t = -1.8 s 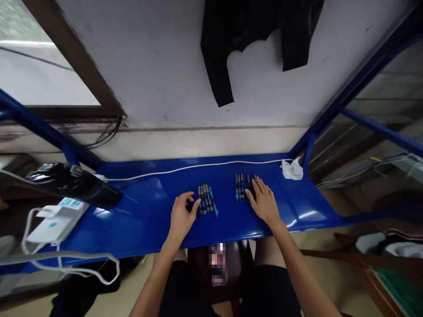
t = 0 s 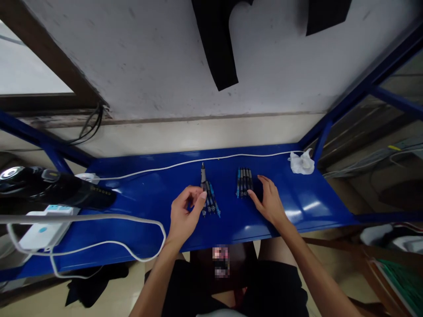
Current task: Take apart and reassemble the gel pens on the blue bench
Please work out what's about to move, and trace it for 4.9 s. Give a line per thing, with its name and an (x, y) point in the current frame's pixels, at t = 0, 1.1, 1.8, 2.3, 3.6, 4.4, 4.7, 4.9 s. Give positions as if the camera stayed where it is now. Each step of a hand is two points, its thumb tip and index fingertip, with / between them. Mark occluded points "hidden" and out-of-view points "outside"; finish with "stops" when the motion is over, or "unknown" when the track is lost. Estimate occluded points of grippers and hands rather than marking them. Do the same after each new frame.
black gel pen with grey grip: (203, 180) (205, 159) (204, 160) (203, 158) (203, 159) (194, 156) stops
left hand: (204, 193)/(202, 197) (204, 157)/(210, 152) (203, 158)/(204, 152) (204, 157)/(203, 153) (199, 155)/(201, 152) (176, 150)/(177, 150) (182, 151)/(182, 152) (184, 151)/(183, 151)
right hand: (250, 192)/(256, 176) (204, 165)/(203, 162) (204, 166)/(203, 166) (207, 163)/(207, 164) (208, 164)/(205, 162) stops

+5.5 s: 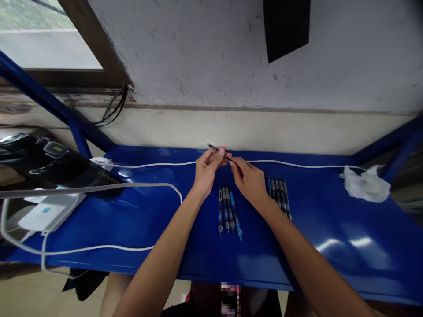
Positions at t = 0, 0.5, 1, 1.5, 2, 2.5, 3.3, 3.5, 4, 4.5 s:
black gel pen with grey grip: (223, 156) (210, 149) (215, 151) (226, 155) (227, 157) (225, 157) stops
left hand: (223, 149)/(225, 148) (208, 146)/(204, 143) (214, 147)/(211, 144) (236, 159)/(231, 152) (237, 160)/(234, 155) (231, 157)/(230, 154) (229, 154)/(229, 151) (226, 152)/(225, 154) (226, 152)/(224, 151) (224, 152)/(223, 149)

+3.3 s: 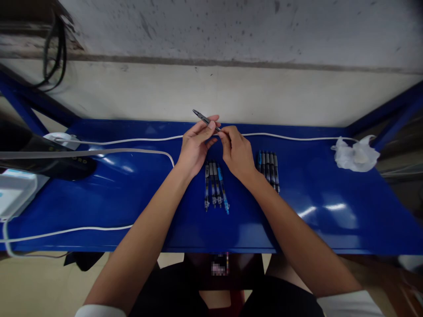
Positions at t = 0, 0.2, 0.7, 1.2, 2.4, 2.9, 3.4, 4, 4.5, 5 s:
black gel pen with grey grip: (209, 122) (209, 122) (210, 123) (210, 123) (285, 122) (306, 144) (308, 145) (309, 144) (322, 125) (293, 169)
left hand: (215, 122)/(215, 119) (211, 120)/(210, 123) (211, 120)/(210, 120) (209, 120)/(208, 118) (176, 107)/(198, 116) (178, 107)/(200, 118) (179, 108)/(203, 120) (177, 107)/(203, 121) (179, 108)/(201, 121) (177, 109)/(199, 121)
right hand: (220, 134)/(218, 136) (220, 134)/(219, 135) (219, 135)/(219, 136) (218, 135)/(217, 137) (293, 104)/(289, 119) (335, 125)/(316, 147) (340, 126)/(323, 147) (341, 126)/(323, 148) (361, 112)/(330, 129) (278, 181)/(281, 162)

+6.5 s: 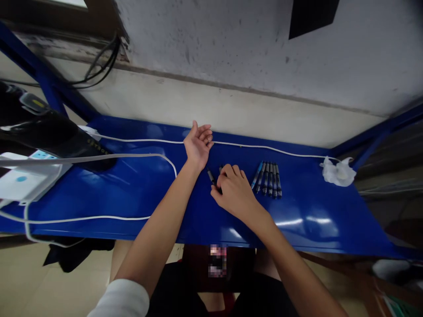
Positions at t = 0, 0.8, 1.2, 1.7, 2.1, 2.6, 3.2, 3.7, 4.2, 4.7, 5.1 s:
black gel pen with grey grip: (212, 180) (232, 138) (233, 138) (235, 138) (234, 138) (233, 137) (235, 138) (233, 141) (235, 140) stops
left hand: (193, 119)/(207, 127) (231, 130)/(233, 127) (232, 131)/(232, 129) (233, 131)/(234, 128) (236, 131)/(235, 130) (232, 131)/(232, 127) (237, 134)/(237, 132) (232, 130)/(231, 131) (237, 131)/(235, 132) (240, 136)/(236, 131) (240, 138)/(237, 131)
right hand: (215, 185)/(220, 188) (234, 147)/(228, 150) (237, 147)/(229, 153) (237, 146)/(230, 153) (237, 146)/(229, 152) (237, 145)/(230, 155) (237, 146)/(230, 153) (241, 138)/(239, 159) (237, 146)/(233, 156) (237, 146)/(232, 155) (236, 147)/(232, 153)

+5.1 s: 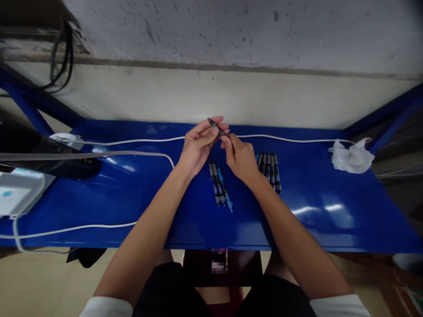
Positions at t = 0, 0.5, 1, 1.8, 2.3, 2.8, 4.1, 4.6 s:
black gel pen with grey grip: (221, 130) (216, 132) (220, 131) (213, 128) (204, 124) stops
left hand: (221, 129)/(220, 121) (220, 127)/(211, 134) (221, 126)/(219, 120) (209, 119)/(202, 129) (176, 109)/(181, 110) (183, 111)/(187, 108) (203, 115)/(201, 115) (202, 117)/(201, 118)
right hand: (221, 139)/(220, 147) (221, 139)/(218, 142) (223, 138)/(219, 139) (221, 139)/(221, 134) (223, 139)/(222, 136) (222, 139)/(221, 136) (223, 138)/(222, 136) (221, 139)/(226, 132)

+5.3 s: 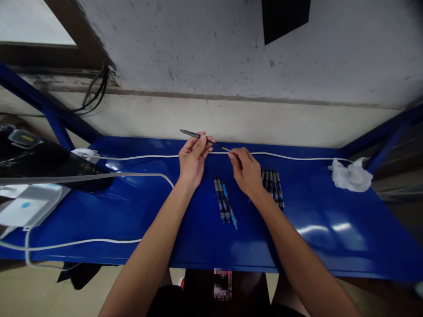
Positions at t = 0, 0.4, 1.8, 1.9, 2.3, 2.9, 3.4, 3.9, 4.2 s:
black gel pen with grey grip: (208, 142) (211, 141) (224, 148) stops
left hand: (206, 136)/(205, 134) (218, 142)/(216, 139) (229, 152)/(227, 144) (229, 152)/(226, 144) (231, 153)/(228, 146) (229, 150)/(228, 148) stops

